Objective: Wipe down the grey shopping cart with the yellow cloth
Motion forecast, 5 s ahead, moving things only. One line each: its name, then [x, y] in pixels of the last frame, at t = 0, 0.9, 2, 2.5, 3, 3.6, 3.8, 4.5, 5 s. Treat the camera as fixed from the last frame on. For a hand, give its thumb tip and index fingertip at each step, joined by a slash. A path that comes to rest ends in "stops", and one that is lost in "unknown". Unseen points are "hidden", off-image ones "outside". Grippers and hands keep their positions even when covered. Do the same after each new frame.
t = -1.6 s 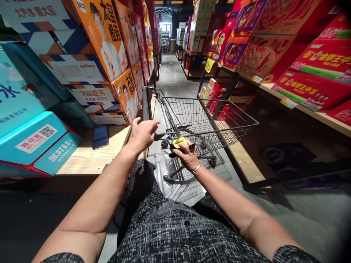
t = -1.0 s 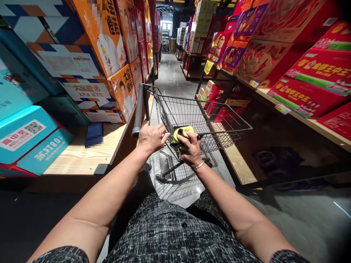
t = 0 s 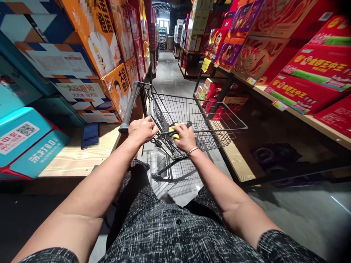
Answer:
grey wire shopping cart: [184, 127] [179, 124] [183, 123] [180, 122] [181, 121] [184, 120] stops
yellow and black cloth: [175, 131] [163, 144] [180, 143] [203, 125] [190, 124] [184, 124] [181, 141] [196, 136] [193, 138]
left hand: [156, 125]/[152, 130] [155, 127]/[151, 131] [164, 139]/[161, 132] [164, 135]/[159, 129] [163, 130]/[157, 125] [176, 121]/[171, 126] [175, 122]/[170, 127] [180, 131]/[183, 126] [178, 131]/[182, 127]
right hand: [176, 138]/[172, 128] [163, 154]/[156, 150] [181, 151]/[174, 145] [200, 132]/[198, 123] [191, 128]/[188, 123] [182, 135]/[178, 129] [181, 149]/[176, 146] [192, 144]/[189, 140] [191, 146]/[185, 141]

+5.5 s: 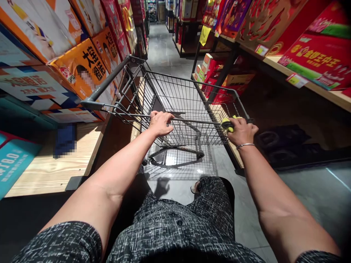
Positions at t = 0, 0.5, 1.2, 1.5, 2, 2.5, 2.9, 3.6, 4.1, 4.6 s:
grey wire shopping cart: [177, 111] [176, 111] [179, 105] [178, 106] [177, 105] [179, 108] [178, 108] [180, 106] [186, 108] [187, 108]
yellow and black cloth: [230, 124] [198, 122] [224, 117] [208, 139] [230, 123] [240, 120] [214, 117] [225, 127] [202, 152] [213, 150]
left hand: [172, 126]/[174, 120] [173, 124]/[174, 119] [175, 120]/[176, 114] [175, 119]/[176, 114] [174, 120]/[175, 115] [190, 129]/[195, 115] [204, 129]/[205, 118] [199, 126]/[203, 118] [197, 124]/[196, 125] [190, 122]/[190, 124]
right hand: [227, 129]/[225, 120] [195, 133]/[191, 125] [213, 126]/[221, 117] [203, 141]/[207, 136] [221, 131]/[228, 121] [230, 130]/[237, 118] [215, 125]/[212, 114] [227, 133]/[226, 123] [201, 158]/[194, 154] [211, 159]/[203, 151]

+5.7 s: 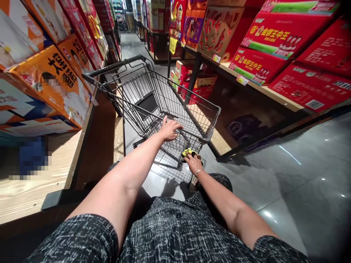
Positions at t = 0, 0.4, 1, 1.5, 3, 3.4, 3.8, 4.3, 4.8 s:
grey wire shopping cart: [163, 108] [161, 110] [157, 111] [156, 113] [148, 115] stops
yellow and black cloth: [189, 153] [189, 141] [164, 148] [160, 158] [159, 148] [152, 159] [162, 146] [164, 149] [164, 143]
left hand: [176, 134]/[182, 129] [170, 135]/[172, 131] [159, 141]/[158, 138] [159, 134]/[158, 137] [146, 137]/[151, 142] [147, 142]/[145, 146] [146, 143]/[144, 146] [144, 145]/[141, 144] [142, 146]/[147, 140]
right hand: [189, 160]/[183, 158] [191, 151]/[183, 144] [161, 160]/[155, 157] [162, 165]/[158, 165] [157, 158]/[151, 157] [155, 165]/[151, 166] [160, 155]/[155, 154] [164, 157]/[159, 156] unknown

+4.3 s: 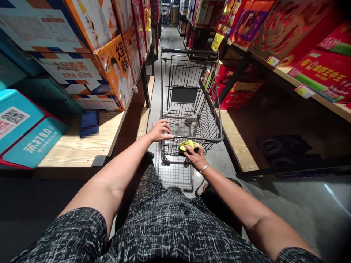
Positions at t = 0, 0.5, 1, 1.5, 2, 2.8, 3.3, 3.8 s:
yellow and black cloth: [189, 147] [192, 141] [196, 133] [214, 134] [195, 133] [181, 155] [202, 133] [194, 137]
left hand: [173, 138]/[171, 136] [172, 138]/[177, 133] [172, 141]/[175, 135] [169, 136]/[169, 131] [180, 141]/[181, 135] [177, 135]/[179, 134] stops

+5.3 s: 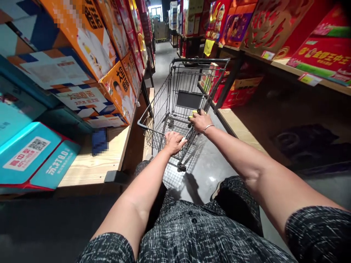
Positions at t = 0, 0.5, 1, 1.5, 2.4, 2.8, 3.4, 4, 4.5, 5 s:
grey wire shopping cart: [181, 111] [190, 110] [201, 110] [202, 112] [202, 111] [203, 112] [205, 111] [200, 113] [196, 117] [197, 118]
yellow and black cloth: [195, 115] [191, 115] [196, 115] [180, 123] [186, 125] [180, 146] [189, 137] [198, 112] [203, 113] [187, 125]
left hand: [186, 140]/[185, 141] [174, 133]/[175, 134] [170, 123]/[171, 126] [168, 119]/[173, 127] [172, 126]/[174, 129] [172, 126]/[172, 131] [179, 135]/[183, 124] [169, 129]/[176, 124] [163, 131]/[167, 125] [170, 133]/[176, 123]
right hand: [195, 122]/[190, 123] [187, 126]/[183, 123] [197, 127]/[190, 120] [183, 134]/[175, 126] [186, 135]/[180, 133] [183, 150]/[178, 151] [193, 144]/[186, 141] [193, 123]/[188, 117] [203, 123]/[197, 116] [186, 136]/[179, 131]

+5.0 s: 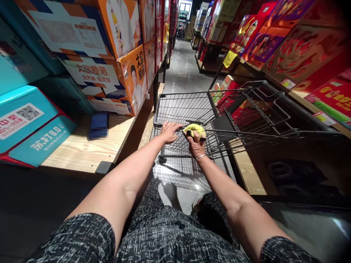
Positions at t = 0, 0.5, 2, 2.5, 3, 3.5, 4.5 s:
grey wire shopping cart: [208, 127] [205, 125] [206, 122] [203, 121] [203, 120] [204, 122] [208, 122]
yellow and black cloth: [194, 131] [180, 144] [187, 150] [209, 119] [215, 124] [198, 122] [192, 152]
left hand: [176, 135]/[184, 127] [170, 131]/[174, 126] [183, 117]/[183, 125] [182, 116]/[185, 118] [181, 116]/[183, 115] [182, 118]/[185, 119] [196, 135]/[196, 125]
right hand: [190, 142]/[185, 135] [182, 150]/[177, 149] [185, 156]/[181, 154] [200, 131]/[198, 122] [214, 132]/[208, 127] [194, 132]/[187, 126] [193, 159]/[187, 157]

